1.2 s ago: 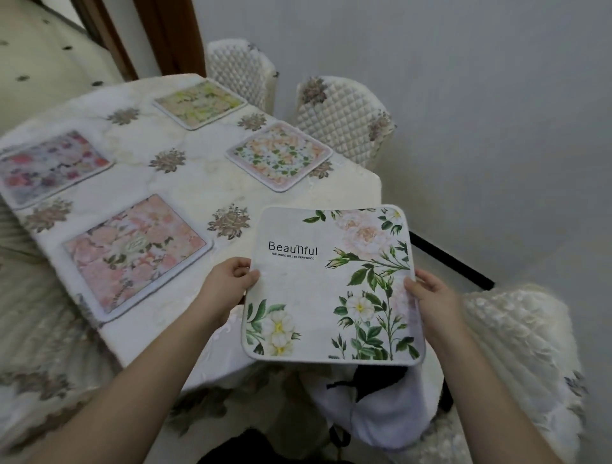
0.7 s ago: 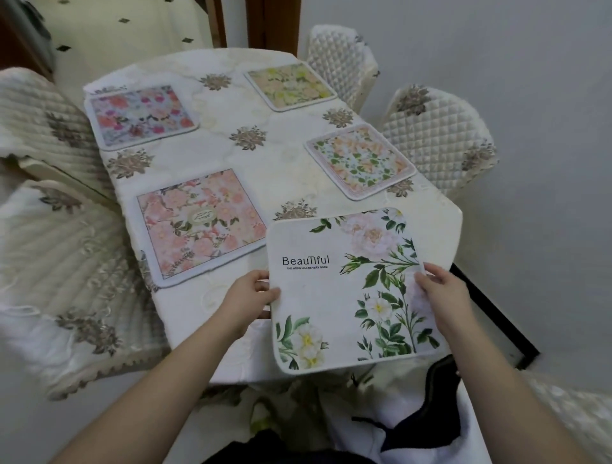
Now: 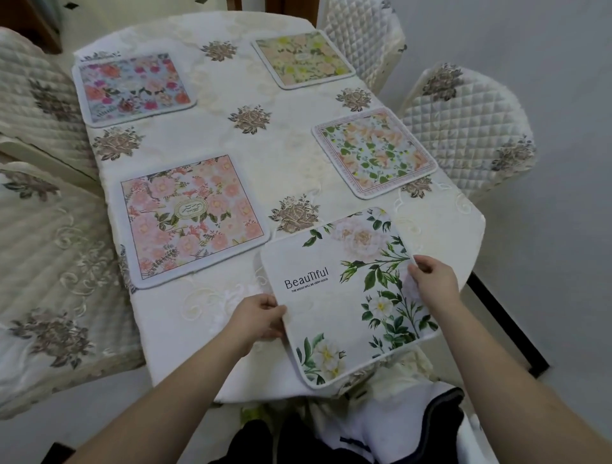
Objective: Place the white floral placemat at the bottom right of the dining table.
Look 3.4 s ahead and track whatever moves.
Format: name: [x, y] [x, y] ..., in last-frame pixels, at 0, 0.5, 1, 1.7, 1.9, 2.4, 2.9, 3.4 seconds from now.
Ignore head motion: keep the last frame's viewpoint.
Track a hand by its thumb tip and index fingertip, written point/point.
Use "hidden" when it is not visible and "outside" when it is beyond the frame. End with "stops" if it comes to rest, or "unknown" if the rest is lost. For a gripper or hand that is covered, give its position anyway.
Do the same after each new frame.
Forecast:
left hand: [285, 308]/[281, 311] [284, 303]/[282, 303] [284, 305]/[279, 306] [312, 265]/[307, 245] [317, 263]/[308, 242] [289, 258]/[275, 237] [355, 339]/[341, 308] [308, 322]/[295, 288]
right hand: [411, 265]/[413, 257] [404, 258]/[404, 252] [400, 259]/[401, 251] [335, 248]/[329, 233] [327, 249]/[324, 231] [377, 232]/[384, 216] [351, 300]/[347, 279] [402, 279]/[408, 259]

